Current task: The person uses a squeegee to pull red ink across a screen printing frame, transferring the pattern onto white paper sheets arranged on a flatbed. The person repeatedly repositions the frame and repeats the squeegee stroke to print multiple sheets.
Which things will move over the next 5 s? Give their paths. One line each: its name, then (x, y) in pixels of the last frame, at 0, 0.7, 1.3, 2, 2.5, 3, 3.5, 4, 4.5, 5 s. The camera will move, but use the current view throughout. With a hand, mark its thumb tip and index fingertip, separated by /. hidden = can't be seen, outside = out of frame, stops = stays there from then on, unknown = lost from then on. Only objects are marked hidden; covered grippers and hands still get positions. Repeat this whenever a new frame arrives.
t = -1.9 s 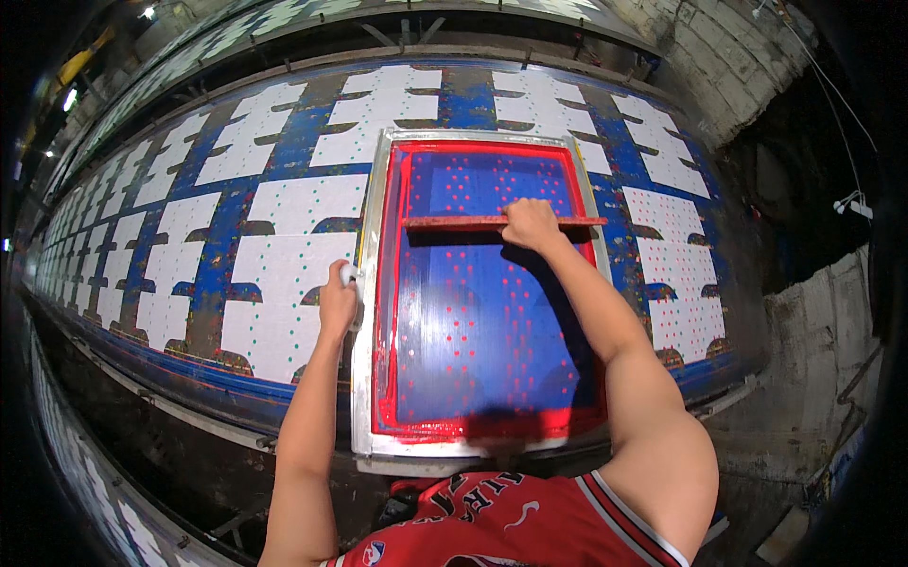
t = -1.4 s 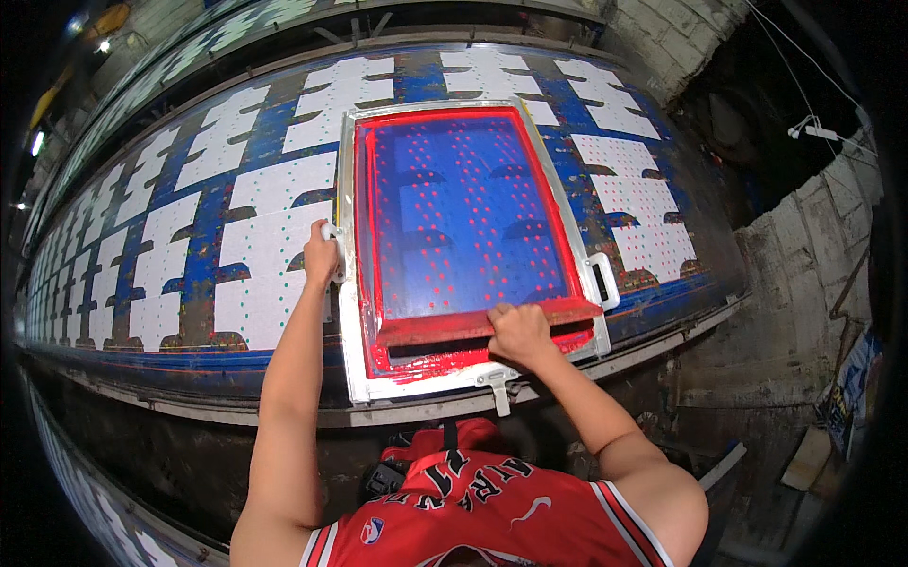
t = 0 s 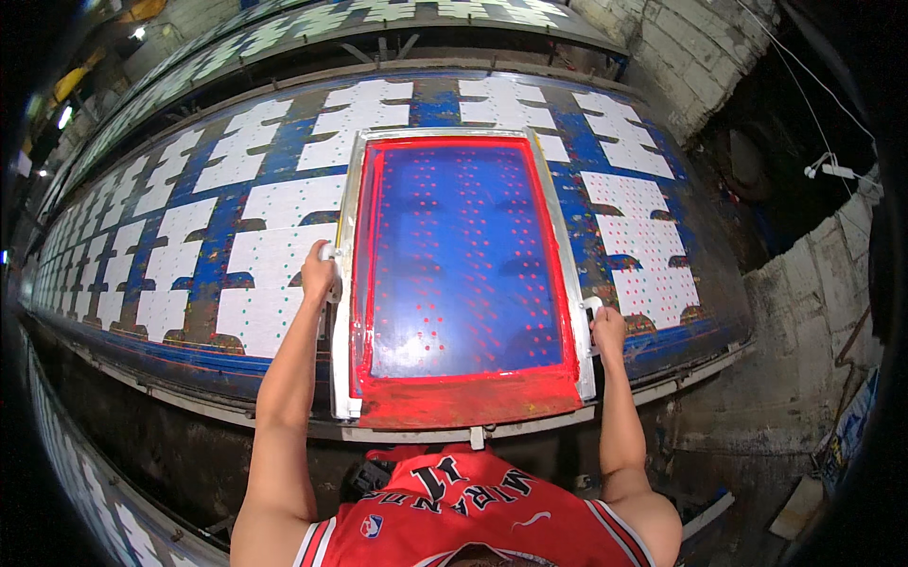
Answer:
aluminium screen printing frame with blue mesh: (458, 262) (355, 227) (248, 245) (265, 268) (270, 271) (268, 272) (266, 273) (281, 274) stops
red ink-stained wooden squeegee: (468, 398) (359, 381) (240, 374) (262, 394) (263, 392) (266, 393) (267, 393) (257, 391) (259, 384) (263, 372)
left hand: (329, 262)/(325, 241) (242, 229)/(238, 207) (172, 249)/(171, 231) (191, 270)/(188, 255) (193, 271)/(190, 255) (196, 276)/(194, 259) stops
right hand: (601, 307)/(594, 320) (536, 290)/(529, 301) (368, 310)/(380, 305) (385, 335)/(385, 337) (381, 337)/(383, 339) (383, 337)/(388, 337) (390, 336)/(394, 332) (306, 352)/(317, 339) (267, 407)/(257, 386) (261, 386)/(263, 374)

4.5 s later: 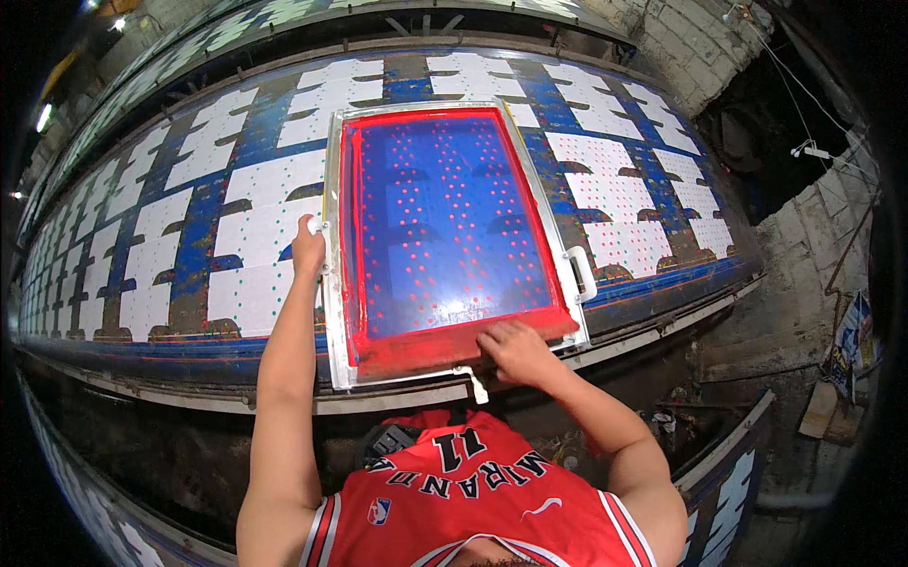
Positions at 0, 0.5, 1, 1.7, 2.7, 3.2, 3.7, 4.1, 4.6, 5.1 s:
red ink-stained wooden squeegee: (468, 344) (469, 330) (466, 324) (437, 166) (436, 139) (460, 261) (476, 360) (474, 350) stops
right hand: (499, 363)/(489, 341) (487, 341)/(485, 328) (482, 342)/(473, 317) (445, 166)/(447, 161) (440, 134)/(443, 133) (468, 262)/(464, 257) (483, 370)/(480, 352) (562, 291)/(564, 272) (579, 263)/(575, 268) (581, 263)/(580, 270)

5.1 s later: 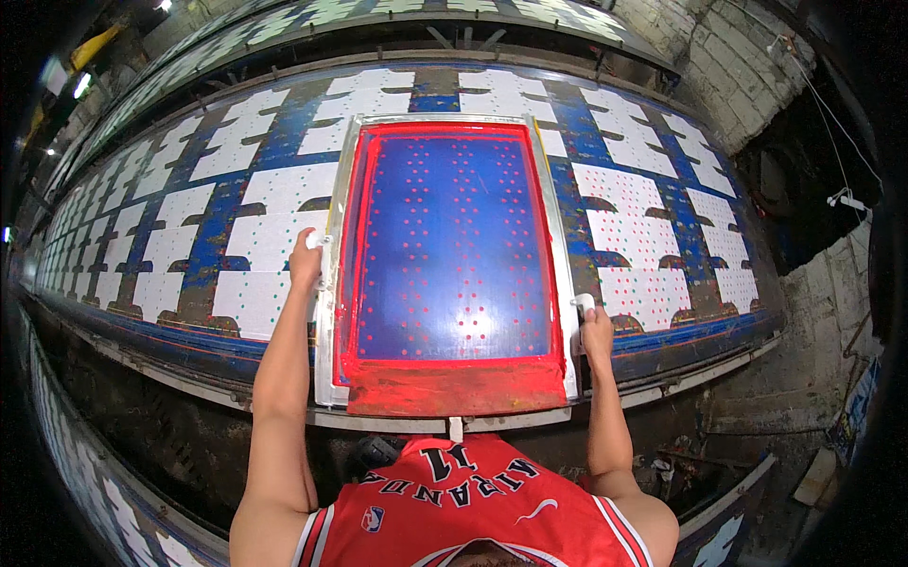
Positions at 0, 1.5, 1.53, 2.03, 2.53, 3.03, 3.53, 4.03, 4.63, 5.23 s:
aluminium screen printing frame with blue mesh: (448, 251) (247, 229) (247, 231) (257, 244) (259, 248) (266, 254) (266, 257) (266, 258) (283, 259) (271, 264)
red ink-stained wooden squeegee: (457, 388) (238, 357) (239, 359) (250, 368) (254, 371) (258, 371) (259, 373) (259, 372) (257, 373) (263, 360)
left hand: (317, 247)/(311, 228) (177, 232)/(175, 213) (178, 233)/(176, 215) (187, 246)/(185, 229) (189, 251)/(186, 235) (194, 255)/(191, 238) (196, 257)/(194, 240) stops
right hand: (590, 309)/(589, 315) (368, 296)/(377, 299) (368, 297)/(377, 300) (374, 310)/(382, 314) (379, 316)/(385, 323) (381, 318)/(388, 324) (378, 320)/(384, 327) (376, 323)/(380, 325) (251, 400)/(248, 367) (257, 375)/(253, 358)

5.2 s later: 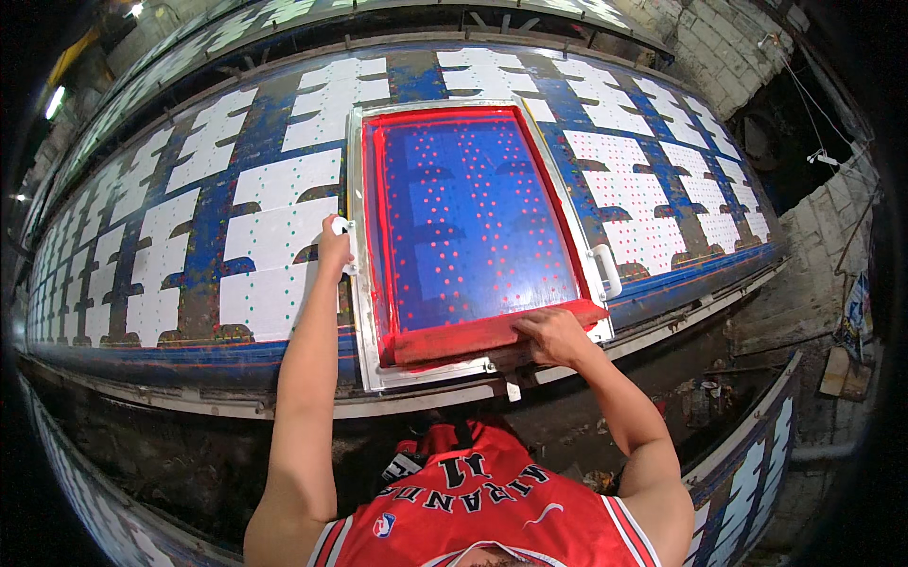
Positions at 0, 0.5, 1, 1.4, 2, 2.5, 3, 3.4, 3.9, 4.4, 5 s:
aluminium screen printing frame with blue mesh: (465, 231) (470, 229) (470, 226) (469, 226) (461, 225) (458, 218) (457, 218) (456, 215) (453, 218) (458, 223) (464, 226)
red ink-stained wooden squeegee: (494, 333) (495, 326) (497, 339) (502, 340) (476, 224) (458, 135) (452, 119) (439, 113) (437, 153) (454, 265) (497, 347)
left hand: (345, 238)/(335, 215) (344, 238)/(336, 216) (340, 241)/(335, 217) (340, 243)/(335, 220) (343, 243)/(333, 224) (342, 247)/(333, 230) (341, 248)/(332, 233) (343, 247)/(333, 233) (343, 244)/(332, 228) (342, 241)/(332, 224) (339, 239)/(333, 220)
right hand: (532, 341)/(520, 325) (514, 329)/(510, 320) (518, 351)/(518, 339) (511, 354)/(514, 336) (488, 236)/(485, 222) (464, 139)/(467, 136) (461, 123)/(461, 120) (443, 117)/(447, 114) (448, 154)/(448, 150) (470, 270)/(466, 258) (508, 365)/(509, 343)

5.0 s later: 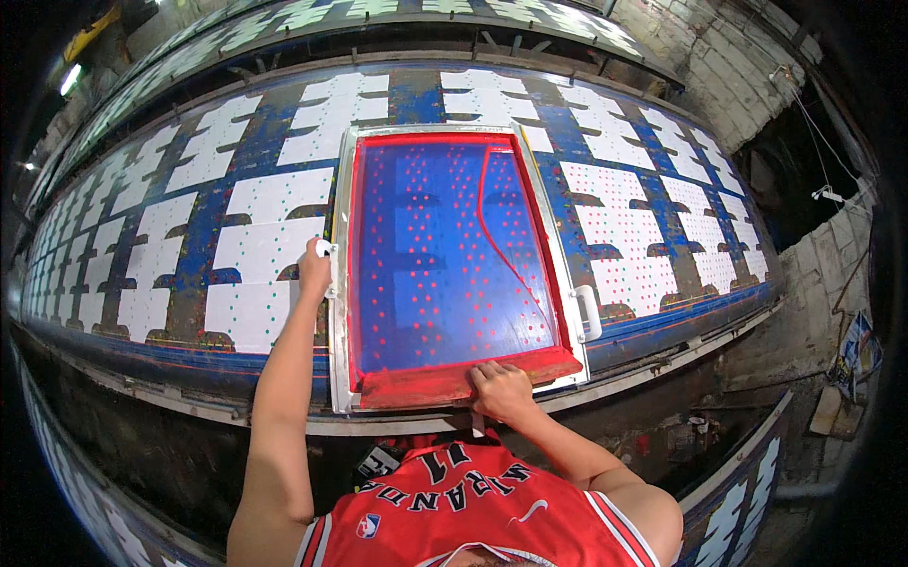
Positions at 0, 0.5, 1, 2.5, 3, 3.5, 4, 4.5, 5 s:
aluminium screen printing frame with blue mesh: (448, 255) (449, 251) (440, 254) (447, 253) (449, 255) (452, 255) (449, 252) (440, 243) (307, 226)
red ink-stained wooden squeegee: (468, 381) (474, 368) (461, 190) (462, 248) (475, 364) (473, 380) (470, 387) (468, 387) (337, 382)
left hand: (323, 259)/(320, 239) (323, 261)/(319, 240) (326, 263)/(317, 246) (326, 262)/(317, 244) (323, 260)/(319, 238) (323, 257)/(318, 233) (323, 261)/(316, 239) (315, 247)/(307, 227) (205, 228)/(202, 210)
right hand: (477, 400)/(480, 379) (486, 379)/(487, 365) (470, 193)/(473, 188) (473, 247)/(475, 244) (485, 375)/(486, 362) (495, 405)/(480, 378) (588, 304)/(590, 303) (592, 298)/(590, 306) (489, 298)/(491, 299)

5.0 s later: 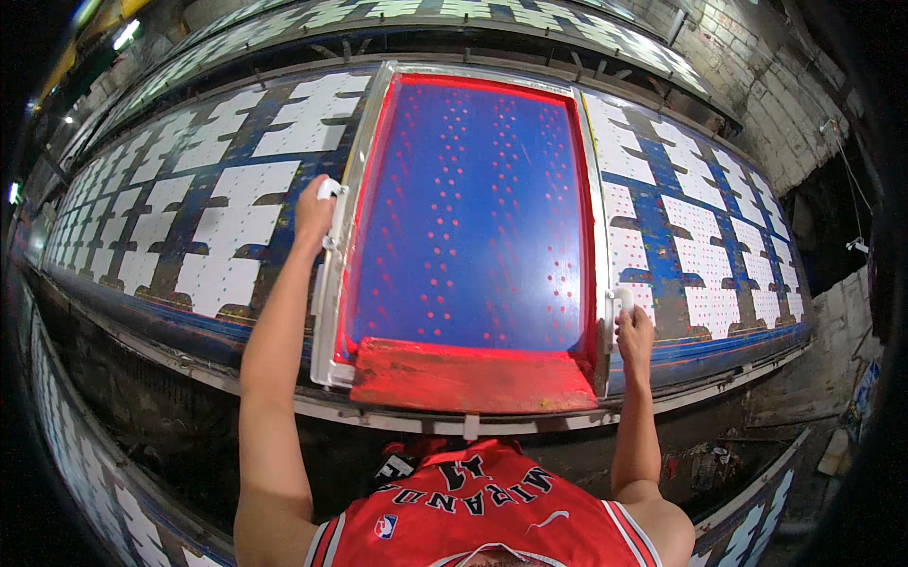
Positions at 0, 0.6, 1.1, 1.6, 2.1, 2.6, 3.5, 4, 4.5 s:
aluminium screen printing frame with blue mesh: (471, 220) (368, 219) (369, 238) (377, 244) (380, 251) (378, 256) (380, 258) (384, 255) (387, 255)
red ink-stained wooden squeegee: (472, 380) (365, 363) (373, 379) (371, 385) (372, 386) (383, 383) (383, 381) (383, 381) (385, 368)
left hand: (331, 200)/(326, 180) (254, 207)/(250, 190) (260, 232)/(255, 215) (263, 241)/(258, 221) (269, 245)/(265, 226) (274, 243)/(275, 231) (272, 245)/(276, 222) stops
right hand: (624, 310)/(621, 311) (512, 302)/(524, 295) (510, 315)/(516, 315) (516, 327)/(520, 328) (513, 331)/(520, 326) (522, 330)/(530, 325) (528, 331)/(533, 322) (444, 351)/(459, 331) (388, 393)/(380, 369)

